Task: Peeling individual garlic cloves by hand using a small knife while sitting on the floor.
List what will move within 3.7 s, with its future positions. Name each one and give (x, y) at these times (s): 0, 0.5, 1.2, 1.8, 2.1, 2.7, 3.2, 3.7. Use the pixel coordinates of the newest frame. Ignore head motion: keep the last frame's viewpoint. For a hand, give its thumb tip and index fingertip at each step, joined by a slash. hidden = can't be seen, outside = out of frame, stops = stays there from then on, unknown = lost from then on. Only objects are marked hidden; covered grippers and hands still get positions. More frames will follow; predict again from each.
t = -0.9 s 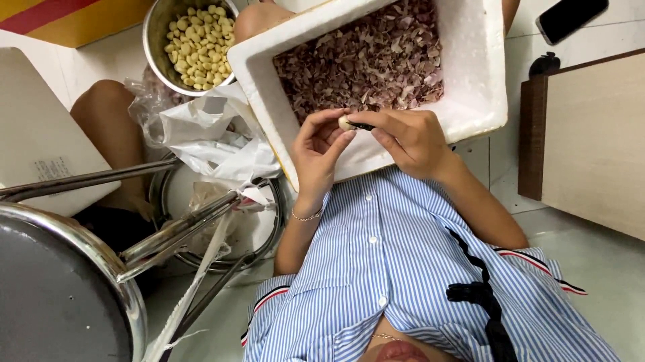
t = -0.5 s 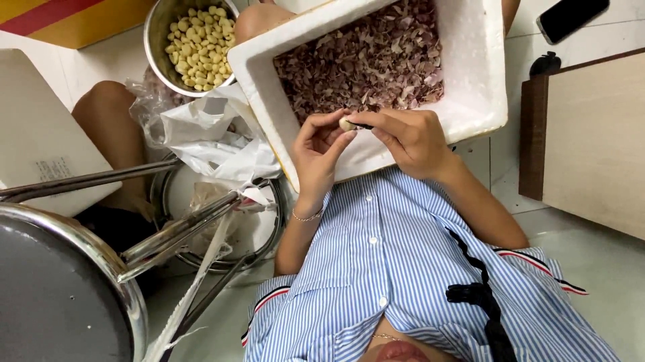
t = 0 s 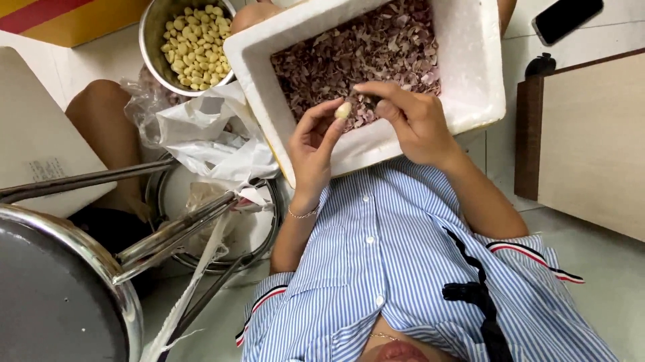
small wooden-handled knife: (371, 99) (413, 83) (383, 102) (498, 78) (558, 66) (387, 111) (370, 128) (352, 128)
left hand: (344, 118)/(337, 99) (345, 117)/(346, 101) (361, 113)/(366, 98) (362, 113)/(369, 100) (362, 115)/(370, 100) (374, 131)/(366, 104) (372, 130)/(366, 109) (343, 130)/(345, 113)
right hand: (379, 100)/(355, 87) (415, 82)/(414, 84) (386, 107)/(393, 92) (525, 93)/(521, 93) (576, 61)/(555, 51) (384, 116)/(397, 88) (386, 121)/(389, 104) (393, 88)/(391, 90)

